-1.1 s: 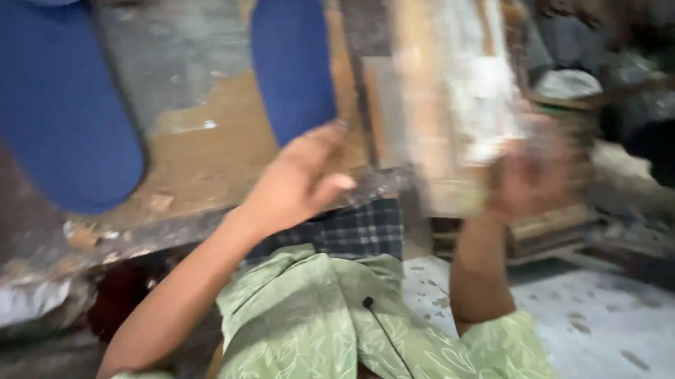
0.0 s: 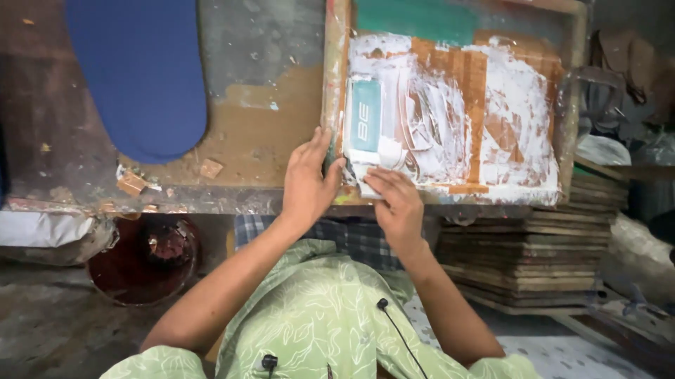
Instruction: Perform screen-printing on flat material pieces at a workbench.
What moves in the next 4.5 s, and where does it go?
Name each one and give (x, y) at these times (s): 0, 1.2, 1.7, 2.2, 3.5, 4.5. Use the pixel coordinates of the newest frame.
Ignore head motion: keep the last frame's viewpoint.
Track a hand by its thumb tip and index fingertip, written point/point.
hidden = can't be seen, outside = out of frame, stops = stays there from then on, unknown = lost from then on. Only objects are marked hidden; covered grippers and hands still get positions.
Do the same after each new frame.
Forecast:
wooden screen-printing frame: (454, 100) hidden (589, 155) (553, 145) (454, 104) (513, 106)
small squeegee with white ink: (377, 177) hidden (649, 180) (609, 169) (388, 171) (549, 223)
blue insole: (142, 65) (146, 48) (373, 59) (376, 87) hidden outside
left hand: (343, 164)/(328, 130) (216, 70)/(181, 26) (414, 154)/(399, 102) (413, 217)/(404, 162) (349, 163)/(330, 127) outside

